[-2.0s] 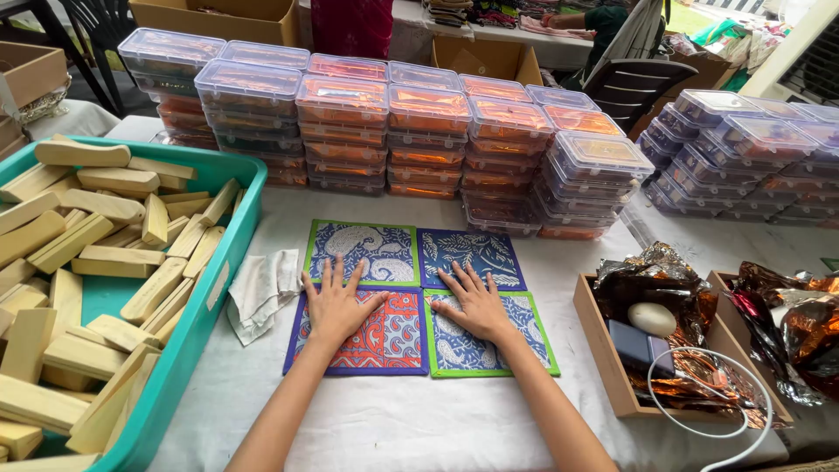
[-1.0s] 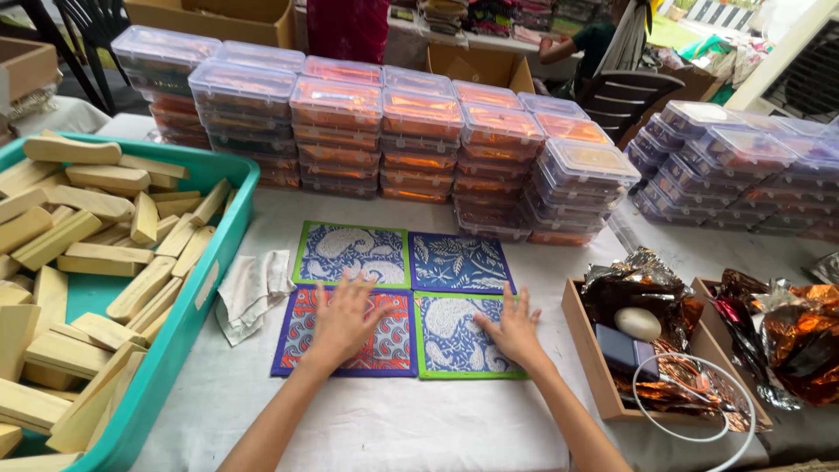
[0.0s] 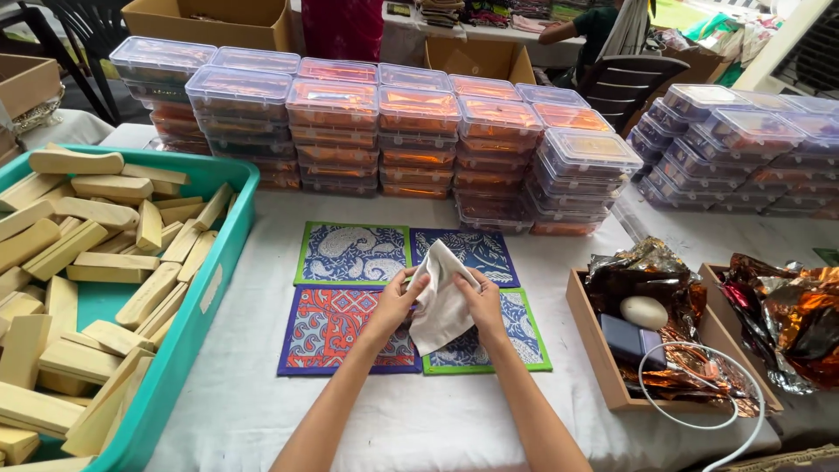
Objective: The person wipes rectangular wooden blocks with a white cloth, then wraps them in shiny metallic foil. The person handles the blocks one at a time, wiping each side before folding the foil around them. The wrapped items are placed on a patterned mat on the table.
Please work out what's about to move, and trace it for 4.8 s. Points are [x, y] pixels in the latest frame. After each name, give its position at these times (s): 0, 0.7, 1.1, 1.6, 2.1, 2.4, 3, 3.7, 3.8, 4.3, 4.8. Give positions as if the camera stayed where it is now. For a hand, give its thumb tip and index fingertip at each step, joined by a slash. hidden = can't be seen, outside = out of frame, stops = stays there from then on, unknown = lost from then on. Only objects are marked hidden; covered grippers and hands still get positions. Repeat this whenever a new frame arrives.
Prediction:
white cloth: [439, 299] [403, 249] [445, 286] [444, 294] [444, 293] [438, 292] stops
pale wooden block: [148, 294] [148, 294] [148, 294] [148, 294] [148, 294] [148, 294] [141, 253] [63, 262] [77, 288] [122, 272] [66, 246]
left hand: [422, 275]/[424, 271] [414, 275]/[410, 252] [447, 297]/[450, 283] [428, 265]/[416, 239] [126, 281]/[78, 246] [166, 314]/[123, 304] [154, 260]/[124, 256] [92, 273]/[57, 256] [69, 291]/[67, 276] [148, 298]/[133, 265] [123, 230]/[129, 219]
right hand: [455, 276]/[451, 271] [466, 270]/[463, 263] [497, 266]/[447, 265] [465, 278]/[450, 276] [470, 277]/[456, 276] [466, 277]/[452, 275] [463, 275]/[450, 275] stops

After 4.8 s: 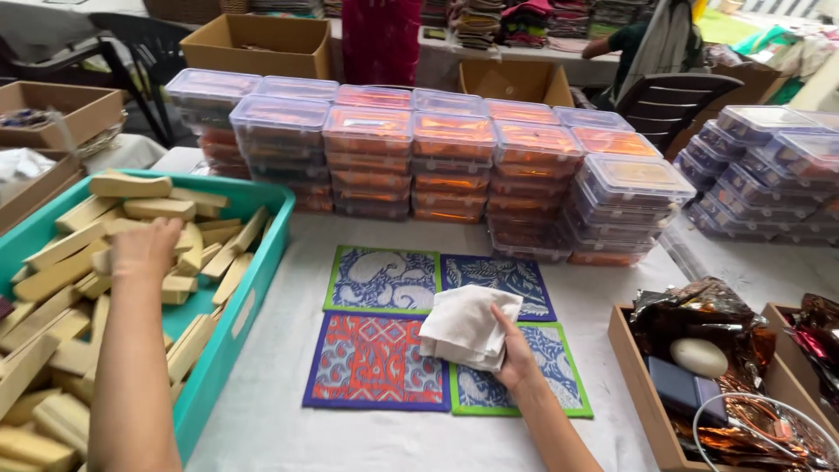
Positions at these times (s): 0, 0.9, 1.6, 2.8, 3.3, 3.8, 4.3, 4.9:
white cloth: [467, 325] [463, 325] [487, 307] [461, 331] [516, 304] [509, 305] [503, 294] [497, 317]
pale wooden block: [115, 256] [125, 257] [354, 226] [435, 329] [474, 340] [463, 297] [510, 324] [481, 310]
pale wooden block: [125, 228] [147, 217] [358, 243] [433, 436] stops
left hand: [168, 241]/[173, 231] [169, 237]/[175, 224] [371, 234]/[355, 218] [422, 292]/[416, 296] [464, 340]/[464, 324] [458, 306]/[444, 287] [516, 367]/[508, 323] [474, 319]/[472, 286]
right hand: [493, 307]/[481, 306] [489, 307]/[479, 307] [522, 296]/[504, 294] [454, 341]/[453, 313] [536, 303]/[531, 296] [534, 307]/[512, 293] [538, 306]/[511, 294] [508, 304]/[493, 306]

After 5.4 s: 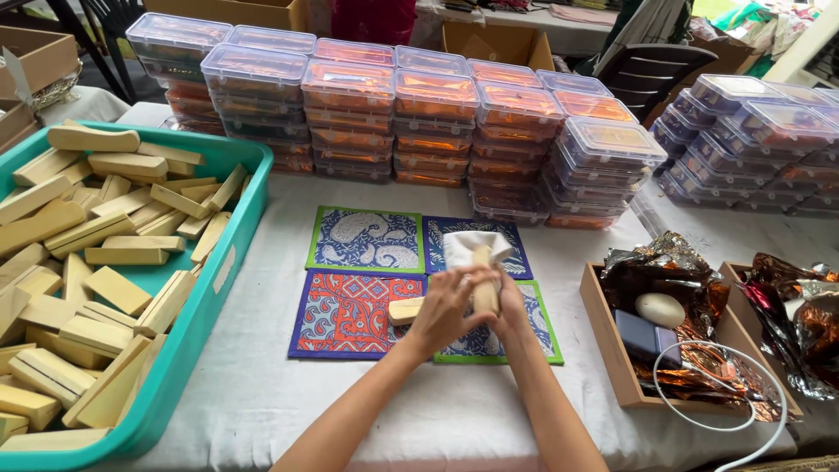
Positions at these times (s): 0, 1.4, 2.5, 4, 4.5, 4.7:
white cloth: [469, 250] [454, 278] [449, 277] [453, 277] [490, 249] [495, 251]
pale wooden block: [484, 279] [446, 260] [434, 269] [436, 261] [472, 277] [489, 292]
left hand: [499, 322]/[498, 279] [470, 301]/[446, 234] [470, 299]/[444, 232] [464, 296]/[429, 230] [465, 290]/[446, 263] [480, 309]/[473, 291]
right hand: [505, 260]/[479, 261] [467, 267]/[455, 259] [456, 272]/[446, 255] [461, 270]/[451, 259] [518, 254]/[500, 246] [523, 255]/[505, 246]

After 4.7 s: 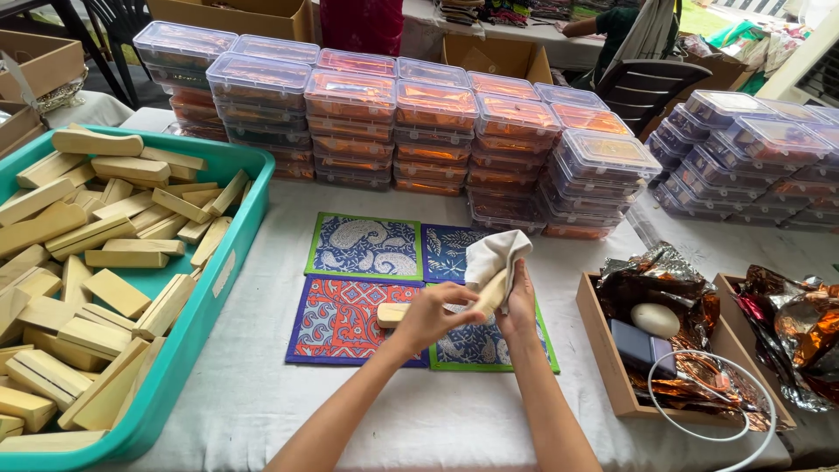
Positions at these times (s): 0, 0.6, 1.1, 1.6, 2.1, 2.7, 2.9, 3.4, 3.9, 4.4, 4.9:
white cloth: [496, 257] [464, 251] [481, 271] [460, 271] [480, 267] [481, 256] [463, 257] [457, 275] [506, 257] [456, 279] [504, 256]
pale wooden block: [490, 295] [467, 278] [485, 233] [455, 295] [443, 282] stops
pale wooden block: [396, 315] [396, 315] [396, 315] [409, 307] [420, 261] [491, 282] [481, 268] [452, 263] [501, 303] [446, 258] [497, 290]
left hand: [480, 314]/[473, 296] [481, 316]/[472, 259] [464, 323]/[438, 255] [448, 307]/[448, 276] [415, 247]/[413, 230] [490, 322]/[482, 277] [476, 309]/[450, 250] [461, 298]/[418, 226] [491, 326]/[492, 298] [463, 300]/[424, 228] [483, 311]/[484, 284]
right hand: [523, 261]/[505, 252] [492, 270]/[475, 262] [495, 263]/[495, 251] [466, 283]/[466, 277] [505, 263]/[490, 254] [513, 264]/[490, 256] [495, 264]/[476, 257] [471, 272]/[463, 261] [527, 262]/[506, 263] [470, 273]/[453, 269] [522, 260]/[511, 256]

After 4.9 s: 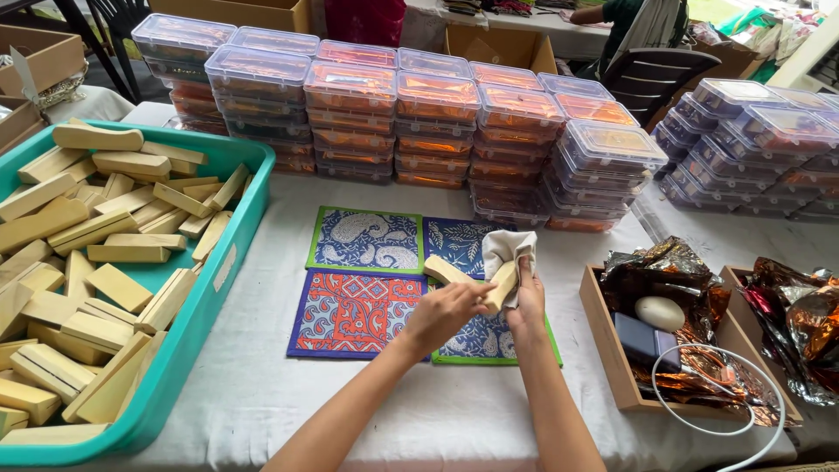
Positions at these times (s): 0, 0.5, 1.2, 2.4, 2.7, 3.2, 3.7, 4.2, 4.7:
white cloth: [509, 253] [462, 274] [504, 256] [452, 268] [452, 271] [461, 271] [486, 256] [431, 249] [250, 260]
pale wooden block: [501, 287] [451, 253] [503, 297] [438, 270] [437, 270] [450, 281] [453, 288] [433, 314] [433, 314]
left hand: [487, 308]/[488, 280] [465, 297]/[466, 251] [497, 330]/[509, 318] [440, 261]/[417, 229] [435, 259]/[419, 237] [434, 260]/[423, 241] [435, 260]/[428, 247] [428, 254]/[419, 238] [291, 241]/[278, 215]
right hand: [527, 257]/[516, 253] [472, 267]/[459, 262] [517, 258]/[508, 255] [465, 283]/[463, 260] [461, 285]/[457, 270] [468, 282]/[463, 266] [491, 265]/[498, 243] [438, 289]/[459, 255] [458, 270]/[476, 248]

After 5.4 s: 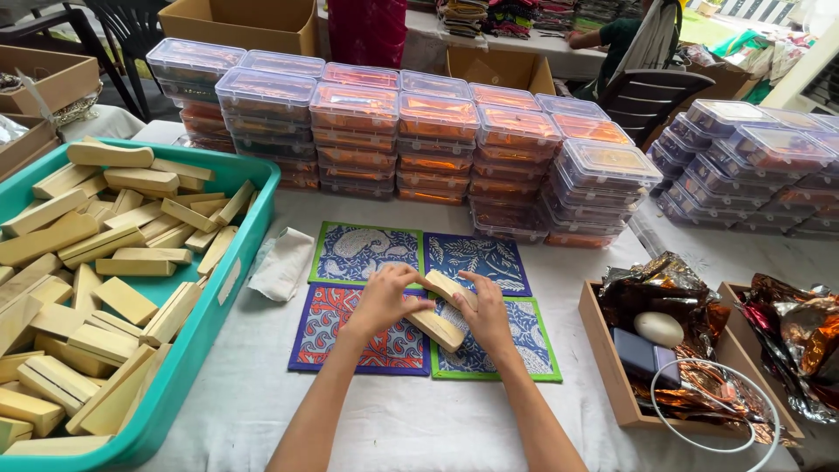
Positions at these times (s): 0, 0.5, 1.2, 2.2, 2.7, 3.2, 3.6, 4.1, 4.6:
pale wooden block: [448, 288] [448, 289] [452, 297] [447, 296] [451, 294] [452, 296] [452, 297] [453, 309] [453, 310]
pale wooden block: [434, 325] [439, 322] [449, 315] [447, 307] [452, 306] [453, 307] [452, 308] [453, 297] [453, 298]
left hand: [433, 305]/[426, 282] [423, 330]/[426, 302] [438, 315]/[425, 303] [426, 316]/[430, 281] [427, 315]/[430, 281] [433, 320]/[431, 285] [426, 318]/[428, 284] [430, 292]/[419, 291] [434, 316]/[437, 285]
right hand: [456, 293]/[463, 271] [452, 299]/[456, 279] [460, 304]/[455, 288] [450, 323]/[449, 278] [457, 327]/[460, 280] [458, 328]/[460, 287] [467, 325]/[470, 286] [471, 296]/[474, 291] [464, 323]/[464, 289]

